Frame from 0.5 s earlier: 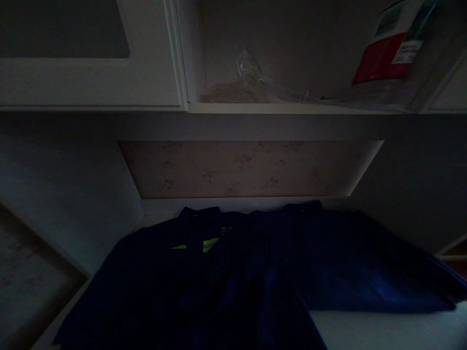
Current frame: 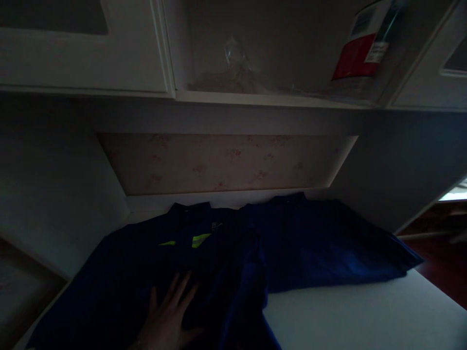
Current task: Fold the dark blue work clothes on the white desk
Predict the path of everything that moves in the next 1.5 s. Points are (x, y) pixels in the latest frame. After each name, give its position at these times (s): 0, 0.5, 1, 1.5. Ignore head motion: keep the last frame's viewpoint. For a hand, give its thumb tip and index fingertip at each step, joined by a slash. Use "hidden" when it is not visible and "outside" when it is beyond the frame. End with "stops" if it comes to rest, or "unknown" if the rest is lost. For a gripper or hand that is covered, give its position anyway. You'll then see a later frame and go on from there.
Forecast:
dark blue work jacket with reflective stripe: (171, 282) (151, 278) (158, 279) (172, 280)
dark blue work jacket with reflective stripe: (321, 245) (321, 245) (326, 245) (330, 270)
left hand: (198, 331)/(199, 287) (157, 302)/(160, 279) (219, 331)/(223, 308) (268, 277)/(254, 273)

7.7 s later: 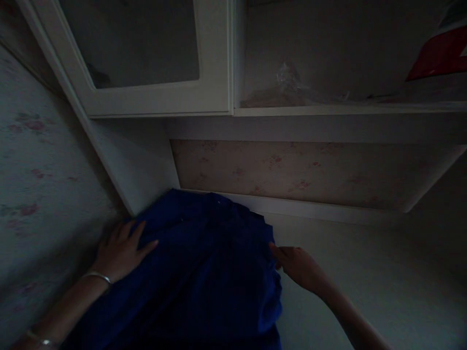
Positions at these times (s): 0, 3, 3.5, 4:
dark blue work jacket with reflective stripe: (197, 277) (208, 255) (215, 243) (211, 248)
left hand: (151, 238)/(140, 221) (208, 248)/(207, 237) (227, 256)/(228, 252) (238, 280)/(241, 280)

